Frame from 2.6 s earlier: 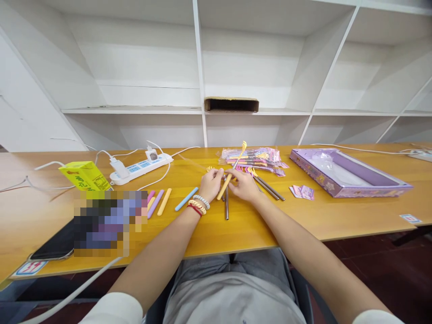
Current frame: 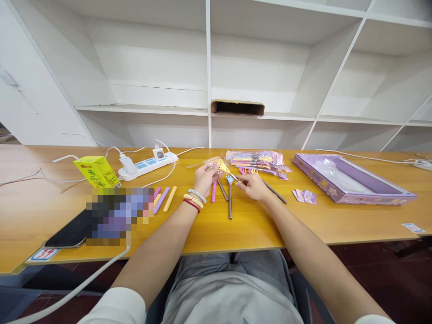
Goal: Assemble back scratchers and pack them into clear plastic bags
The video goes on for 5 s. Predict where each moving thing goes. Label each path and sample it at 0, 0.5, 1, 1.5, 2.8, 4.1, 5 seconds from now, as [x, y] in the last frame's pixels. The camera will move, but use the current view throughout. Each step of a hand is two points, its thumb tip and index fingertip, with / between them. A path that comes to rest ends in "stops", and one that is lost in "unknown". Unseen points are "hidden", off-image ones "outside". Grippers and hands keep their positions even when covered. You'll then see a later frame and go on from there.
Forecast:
yellow back scratcher: [234, 177] [230, 178] [226, 176] [216, 170] [220, 158] [220, 160] [227, 154]
clear plastic bag: [207, 165] [205, 165] [209, 167] [210, 168] [218, 158] [218, 158] [225, 147]
left hand: [220, 164]/[218, 166] [215, 160]/[218, 167] [225, 167]/[226, 171] [211, 159]/[213, 163] [237, 178]/[235, 182] [237, 176]/[238, 181] [241, 182]/[240, 187]
right hand: [236, 184]/[233, 182] [236, 186]/[233, 174] [236, 187]/[235, 166] [235, 189]/[234, 173] [233, 189]/[238, 180] [234, 181]/[237, 184] [236, 182]/[236, 175]

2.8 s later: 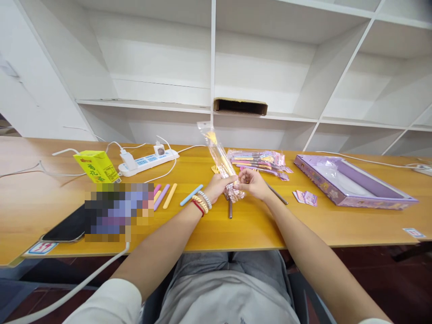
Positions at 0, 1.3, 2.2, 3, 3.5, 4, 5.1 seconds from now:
yellow back scratcher: [221, 157] [221, 158] [229, 153] [244, 152] [245, 155] stops
clear plastic bag: [220, 157] [220, 157] [227, 146] [247, 144] [248, 147] stops
left hand: [238, 177]/[235, 181] [238, 175]/[239, 180] [242, 182]/[241, 187] [241, 185]/[237, 176] stops
right hand: [234, 188]/[239, 179] [235, 180]/[238, 183] [237, 181]/[238, 174] [238, 182]/[238, 182] [238, 183]/[239, 188] stops

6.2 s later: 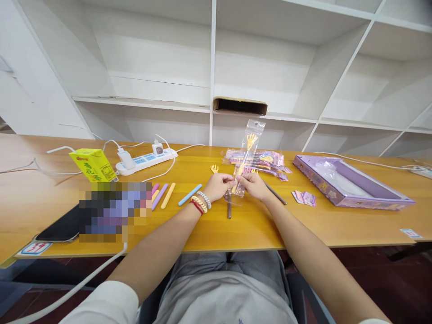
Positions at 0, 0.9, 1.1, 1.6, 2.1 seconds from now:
yellow back scratcher: [244, 161] [248, 157] [246, 154] [240, 153] [240, 155]
clear plastic bag: [245, 157] [248, 155] [246, 153] [240, 148] [241, 151]
left hand: [238, 183]/[237, 185] [242, 200]/[250, 179] [243, 185]/[243, 184] [242, 185]/[234, 174] [241, 180]/[238, 176]
right hand: [236, 178]/[241, 188] [246, 168]/[249, 179] [242, 170]/[248, 181] [240, 174]/[240, 183] [236, 180]/[231, 179]

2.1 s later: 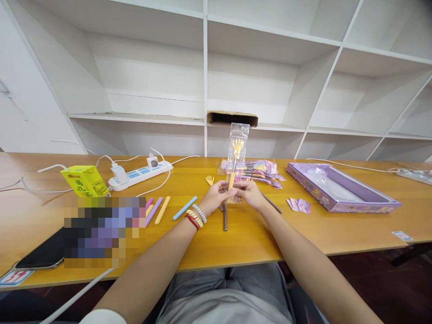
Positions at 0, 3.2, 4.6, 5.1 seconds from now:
yellow back scratcher: [234, 166] [230, 185] [224, 190] [228, 191]
clear plastic bag: [235, 162] [237, 183] [229, 189] [231, 190]
small purple label card: hidden [294, 197] [250, 183] [251, 180]
left hand: [236, 191]/[233, 186] [224, 184]/[212, 198] stops
right hand: [231, 191]/[227, 190] [287, 196]/[291, 191] [247, 185]/[251, 190] [251, 183]/[248, 185]

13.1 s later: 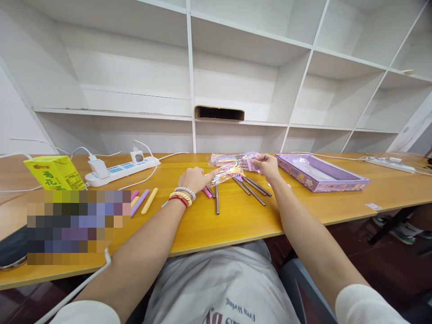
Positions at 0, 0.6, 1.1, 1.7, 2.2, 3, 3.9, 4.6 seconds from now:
yellow back scratcher: [221, 174] [223, 175] [223, 173] [213, 171] [213, 175] stops
small purple label card: [252, 164] [253, 161] [248, 162] [245, 164] [243, 172] [250, 165] [243, 158] [238, 170]
left hand: [216, 172]/[204, 184] [217, 172]/[205, 184] [217, 172]/[204, 184] [206, 166]/[190, 174] [206, 173]/[192, 183] [206, 173]/[191, 185] [207, 173]/[192, 185] [210, 173]/[194, 182]
right hand: [250, 161]/[258, 162] [254, 157]/[259, 157] [247, 159]/[248, 163] [242, 165]/[245, 164] [243, 169]/[241, 165] [248, 161]/[251, 163] [246, 159]/[253, 166] [237, 174]/[243, 178]

